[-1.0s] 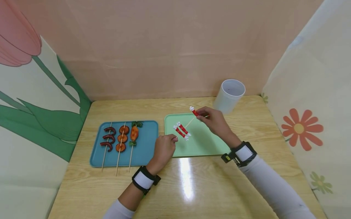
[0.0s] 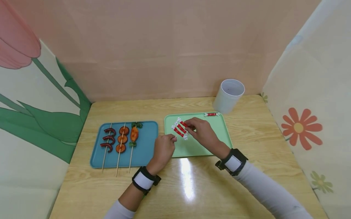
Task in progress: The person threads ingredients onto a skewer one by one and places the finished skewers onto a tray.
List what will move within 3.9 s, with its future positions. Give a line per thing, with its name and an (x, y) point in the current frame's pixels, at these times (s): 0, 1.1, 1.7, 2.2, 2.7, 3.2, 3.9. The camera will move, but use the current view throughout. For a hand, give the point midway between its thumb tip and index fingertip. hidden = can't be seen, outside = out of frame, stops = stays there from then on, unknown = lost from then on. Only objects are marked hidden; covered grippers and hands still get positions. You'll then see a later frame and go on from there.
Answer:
wooden skewer with wrapped candies: (179, 131) (176, 133) (176, 133) (178, 132) (177, 132) (175, 132) (153, 136)
red and white wrapped candy: (183, 125) (180, 128) (181, 128) (183, 126) (181, 127) (178, 127) (152, 125)
red and white wrapped candy: (212, 114) (211, 114) (210, 112) (193, 113) (188, 116) (180, 123) (152, 122)
left hand: (185, 138) (180, 140) (181, 140) (183, 139) (182, 140) (182, 140) (166, 139)
right hand: (194, 127) (222, 114) (219, 113) (203, 115) (198, 118) (192, 123) (169, 155)

